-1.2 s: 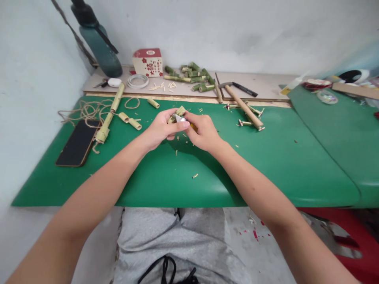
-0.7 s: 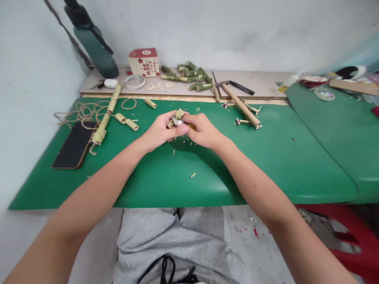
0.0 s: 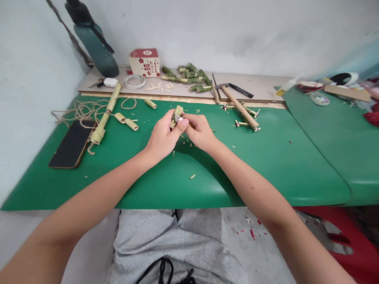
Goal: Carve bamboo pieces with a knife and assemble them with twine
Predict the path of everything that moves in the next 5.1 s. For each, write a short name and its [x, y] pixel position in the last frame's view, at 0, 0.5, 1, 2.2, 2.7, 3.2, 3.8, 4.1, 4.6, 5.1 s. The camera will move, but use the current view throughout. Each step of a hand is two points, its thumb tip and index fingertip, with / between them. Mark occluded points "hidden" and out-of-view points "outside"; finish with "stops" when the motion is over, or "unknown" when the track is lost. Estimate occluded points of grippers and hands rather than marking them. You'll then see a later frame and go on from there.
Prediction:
yellow utility knife: [188, 123] [188, 117] [195, 109] [200, 114] [190, 121] [192, 120] [194, 118] [193, 121] [193, 122] [194, 125]
left hand: [193, 122]/[185, 120] [192, 114]/[183, 118] [181, 112]/[182, 115] [179, 113]/[171, 113] [178, 114]/[179, 110] [180, 123]/[180, 114] [178, 117]/[181, 117] [182, 116]/[178, 116] [188, 128]/[181, 98] [196, 135]/[188, 105]
right hand: [176, 120]/[181, 130] [178, 113]/[185, 125] [189, 105]/[194, 118] [190, 112]/[193, 113] [180, 121]/[183, 121] [180, 118]/[185, 122] [183, 114]/[191, 123] [180, 118]/[189, 127] [179, 121]/[189, 127] [180, 126]/[194, 132]

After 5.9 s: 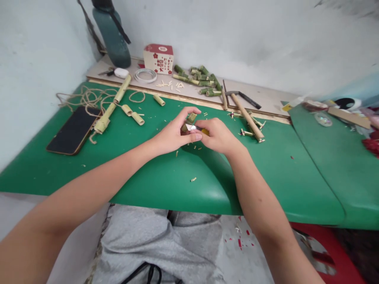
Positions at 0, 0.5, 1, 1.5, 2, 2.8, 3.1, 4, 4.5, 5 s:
short green bamboo piece: [188, 123] [185, 120] [184, 119] [184, 119] [180, 109] [169, 108] [173, 133] [170, 136] stops
yellow utility knife: [202, 131] [199, 129] [201, 129] [201, 126] [209, 120] [192, 131] [187, 134] [186, 135] [191, 132] [190, 132]
left hand: [204, 141]/[201, 115] [199, 138]/[196, 117] [202, 136]/[194, 109] [200, 133]/[192, 109] [186, 110]/[188, 101] [178, 115]/[176, 113] [176, 130]/[174, 127] [173, 133]/[170, 129] [176, 135]/[172, 134] [176, 133]/[170, 132]
right hand: [188, 131]/[200, 138] [186, 127]/[195, 134] [187, 128]/[198, 135] [188, 124]/[197, 132] [195, 120]/[203, 121] [182, 135]/[179, 129] [181, 136]/[180, 136] [178, 134]/[177, 136] [178, 139]/[178, 141] [178, 135]/[178, 139]

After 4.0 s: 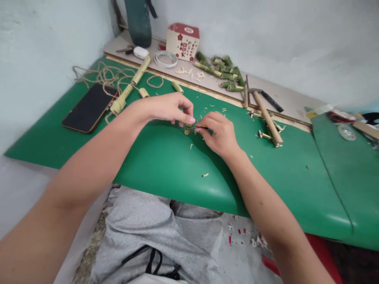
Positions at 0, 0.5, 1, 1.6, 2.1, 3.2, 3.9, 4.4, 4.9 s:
left hand: [192, 124]/[189, 120] [195, 127]/[190, 125] [195, 125]/[189, 124] [196, 124]/[188, 123] [199, 128]/[190, 125] [199, 125]/[190, 123] [199, 124]/[189, 122] [195, 124]/[186, 122] [203, 127]/[189, 123]
right hand: [196, 127]/[194, 129] [194, 131]/[194, 134] [196, 127]/[195, 131] [196, 128]/[195, 132] [194, 130]/[192, 133] [194, 133]/[193, 137] [196, 127]/[196, 131] stops

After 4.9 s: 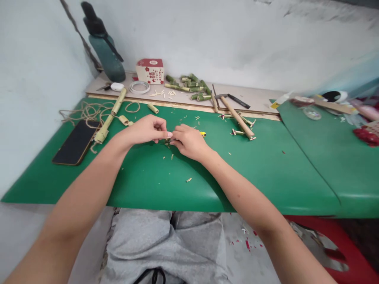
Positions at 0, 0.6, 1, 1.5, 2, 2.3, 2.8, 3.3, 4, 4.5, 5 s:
left hand: [175, 138]/[164, 137] [171, 133]/[163, 135] [171, 134]/[163, 135] [172, 129]/[162, 134] stops

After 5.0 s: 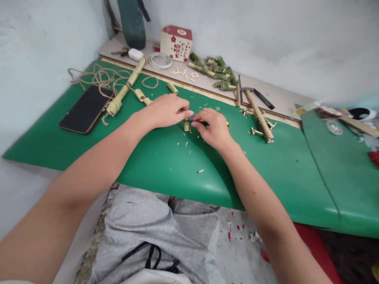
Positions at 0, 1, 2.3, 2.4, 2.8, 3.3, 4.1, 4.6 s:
short green bamboo piece: [187, 125] [188, 124] [187, 124] [186, 125] [188, 123] [185, 123] [185, 120] [192, 109]
yellow utility knife: [205, 122] [208, 126] [203, 121] [205, 123] [209, 122] [205, 123] [207, 123] [218, 115]
left hand: [190, 114]/[183, 118] [193, 117]/[186, 119] [192, 114]/[183, 117] [193, 115]/[183, 118] [194, 116]/[184, 117] [193, 115]/[185, 116] [191, 113]/[185, 113] [193, 98]/[193, 101]
right hand: [194, 123]/[192, 124] [193, 128]/[192, 130] [192, 123]/[191, 125] [191, 125]/[191, 127] [193, 122]/[192, 125] [192, 121]/[192, 124] [195, 120]/[194, 122] [210, 109]/[207, 109]

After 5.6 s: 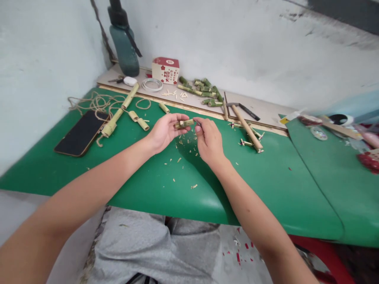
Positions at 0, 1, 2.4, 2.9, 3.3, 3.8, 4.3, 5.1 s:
yellow utility knife: [201, 125] [208, 124] [200, 134] [200, 134] [198, 133] stops
left hand: [180, 117]/[187, 119] [193, 129]/[192, 126] [198, 132]/[191, 131] [199, 130]/[186, 133] [202, 133]/[191, 130] [201, 135]/[182, 134] [202, 131]/[185, 133] [205, 137]/[188, 129]
right hand: [196, 126]/[190, 120] [200, 124]/[196, 111] [189, 132]/[191, 136] [189, 128]/[190, 134] [191, 133]/[191, 139] [189, 134]/[190, 138] [188, 129]/[190, 134] [187, 134]/[189, 139]

